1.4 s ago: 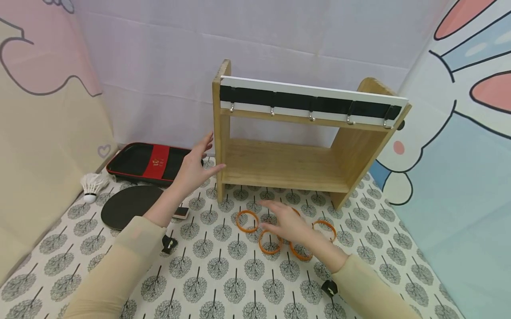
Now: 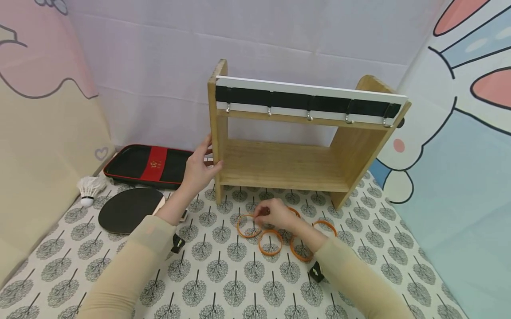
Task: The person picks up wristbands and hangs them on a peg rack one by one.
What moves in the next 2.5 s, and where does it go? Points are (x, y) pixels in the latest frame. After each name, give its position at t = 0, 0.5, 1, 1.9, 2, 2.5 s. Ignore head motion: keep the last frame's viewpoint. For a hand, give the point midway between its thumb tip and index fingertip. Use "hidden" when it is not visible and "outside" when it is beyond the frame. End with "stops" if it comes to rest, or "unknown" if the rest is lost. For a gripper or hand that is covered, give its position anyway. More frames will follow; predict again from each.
orange wristband: (249, 226) (252, 228) (252, 195) (241, 140) (238, 131) (231, 122)
right hand: (253, 220) (254, 215) (262, 188) (256, 144) (254, 137) (247, 127)

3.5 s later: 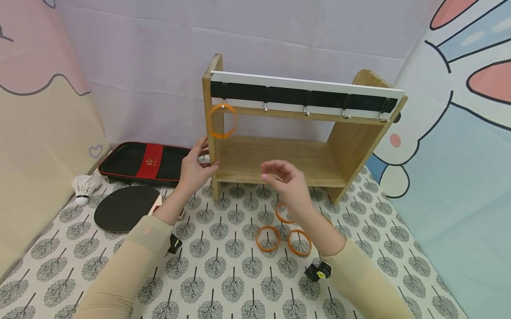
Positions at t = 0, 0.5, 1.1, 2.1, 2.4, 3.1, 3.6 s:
orange wristband: (267, 238) (267, 238) (267, 238) (269, 238) (270, 227) (278, 186) (274, 142)
right hand: (261, 171) (268, 213) (269, 230) (268, 227) (269, 218) (280, 178) (280, 134)

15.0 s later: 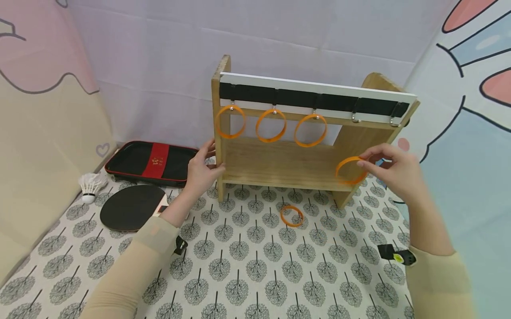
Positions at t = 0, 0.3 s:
orange wristband: (352, 170) (358, 149)
right hand: (359, 161) (368, 142)

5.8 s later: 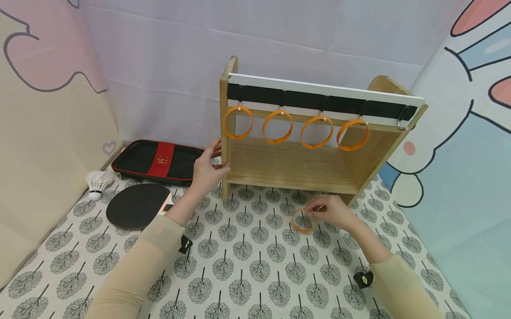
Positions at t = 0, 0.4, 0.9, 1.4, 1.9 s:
orange wristband: (302, 221) (313, 218) (329, 208) (359, 186) (386, 161)
right hand: (306, 213) (311, 208) (330, 198) (362, 176) (391, 150)

